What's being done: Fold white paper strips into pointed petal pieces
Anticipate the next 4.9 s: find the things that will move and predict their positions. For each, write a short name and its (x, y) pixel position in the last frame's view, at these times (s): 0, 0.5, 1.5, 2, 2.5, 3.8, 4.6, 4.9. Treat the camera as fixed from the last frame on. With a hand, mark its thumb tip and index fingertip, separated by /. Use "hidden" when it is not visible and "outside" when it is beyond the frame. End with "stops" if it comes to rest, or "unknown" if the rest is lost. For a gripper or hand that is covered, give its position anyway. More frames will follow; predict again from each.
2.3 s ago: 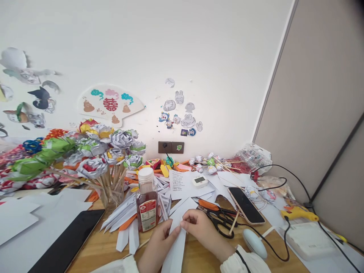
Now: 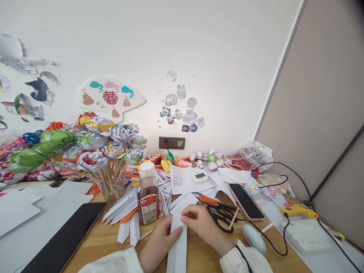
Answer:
left hand: (183, 227)/(185, 224) (182, 225)/(185, 225) (182, 225)/(185, 226) (183, 223)/(184, 226) (184, 224)/(184, 226) (183, 219)/(184, 221) stops

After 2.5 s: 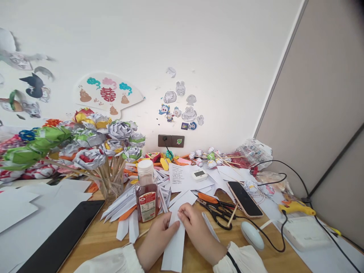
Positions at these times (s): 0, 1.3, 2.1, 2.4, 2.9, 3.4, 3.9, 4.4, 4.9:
white paper strip: (175, 241) (182, 239) (182, 241) (182, 242) (187, 239) (186, 244) (185, 245) (185, 243) (186, 241)
left hand: (182, 221)/(183, 224) (182, 217)/(183, 219) (182, 217)/(182, 222) (181, 217)/(181, 223) (176, 212)/(178, 220) (177, 223)/(178, 221) (178, 217)/(176, 222) (178, 215)/(177, 220) (178, 214)/(175, 223)
right hand: (181, 214)/(179, 217) (183, 211)/(179, 211) (182, 213)/(179, 213) (181, 217)/(178, 214) (181, 215)/(175, 217) (181, 218)/(176, 220) (181, 220)/(175, 222) (181, 224)/(173, 222) (181, 220)/(176, 219)

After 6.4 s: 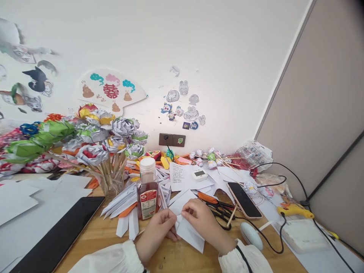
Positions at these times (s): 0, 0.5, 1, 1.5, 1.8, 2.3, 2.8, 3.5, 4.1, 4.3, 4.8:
white paper strip: (189, 234) (183, 225) (177, 209) (177, 206) (177, 204) (179, 202) (179, 203) (179, 202) (179, 201) (179, 201) (180, 203)
left hand: (180, 214)/(176, 223) (181, 217)/(177, 226) (179, 211)/(177, 212) (179, 213)/(181, 210) (181, 215)/(182, 209) (181, 214)/(177, 214) (182, 215)/(178, 212) (180, 211)/(177, 215) (179, 211)/(177, 222) (182, 214)/(178, 224) (182, 217)/(179, 227)
right hand: (184, 215)/(184, 216) (181, 215)/(182, 218) (181, 218)/(180, 223) (181, 217)/(181, 219) (182, 216)/(181, 217) (180, 214)/(178, 209) (180, 219)/(179, 209) (181, 217)/(179, 208) (181, 216)/(178, 208) (181, 214)/(179, 207) (184, 207)/(190, 189)

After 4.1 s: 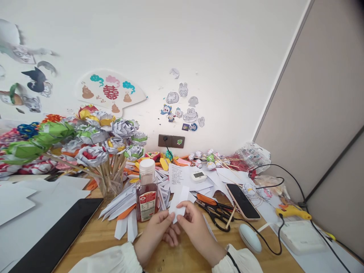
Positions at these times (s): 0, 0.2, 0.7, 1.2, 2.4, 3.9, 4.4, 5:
white paper strip: (179, 203) (178, 202) (180, 205) (176, 221) (174, 241) (180, 236) (182, 234) (183, 235)
left hand: (178, 213)/(177, 224) (181, 215)/(177, 226) (181, 219)/(178, 229) (176, 213)/(177, 210) (178, 215)/(174, 228) (178, 215)/(180, 222) (175, 211)/(177, 223) (179, 213)/(177, 224)
right hand: (180, 218)/(178, 210) (180, 216)/(178, 209) (183, 209)/(189, 191) (182, 220)/(177, 212) (177, 219)/(179, 217) (179, 215)/(180, 214) (181, 213)/(182, 214) (179, 215)/(179, 216)

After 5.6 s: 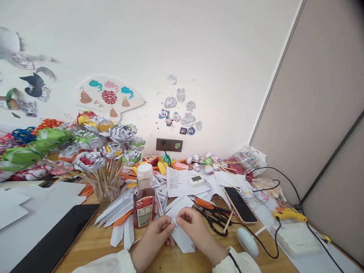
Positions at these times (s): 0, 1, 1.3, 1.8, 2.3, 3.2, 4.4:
white paper strip: (183, 238) (182, 240) (182, 240) (183, 241) (182, 241) (181, 245) (177, 219)
left hand: (180, 223)/(177, 231) (178, 221)/(177, 232) (177, 220)/(175, 232) (177, 221)/(176, 230) (178, 223)/(176, 231) (177, 222)/(173, 232) (171, 214)/(168, 222)
right hand: (177, 219)/(177, 221) (176, 220)/(178, 222) (177, 221)/(178, 222) (178, 222)/(179, 222) (177, 223)/(178, 222) (176, 230)/(176, 225) (180, 218)/(179, 219)

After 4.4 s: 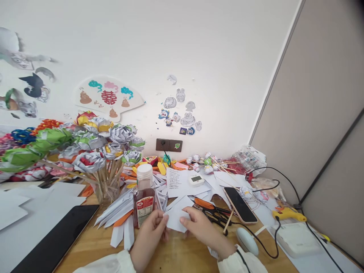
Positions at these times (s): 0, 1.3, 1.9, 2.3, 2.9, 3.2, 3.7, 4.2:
white paper strip: (177, 219) (179, 225) (179, 230) (179, 231) (181, 229) (180, 229) (180, 232) (180, 236)
left hand: (171, 215)/(168, 223) (172, 215)/(172, 220) (178, 223)/(176, 227) (178, 224)/(176, 228) (176, 224)/(177, 226) (175, 221)/(177, 225) (176, 223)/(175, 230) (179, 225)/(177, 233)
right hand: (180, 219)/(179, 219) (187, 216)/(184, 217) (184, 223)/(182, 223) (184, 225)/(182, 225) (185, 224)/(185, 223) (185, 224)/(184, 224) (185, 227)/(184, 226) (182, 228)/(181, 229)

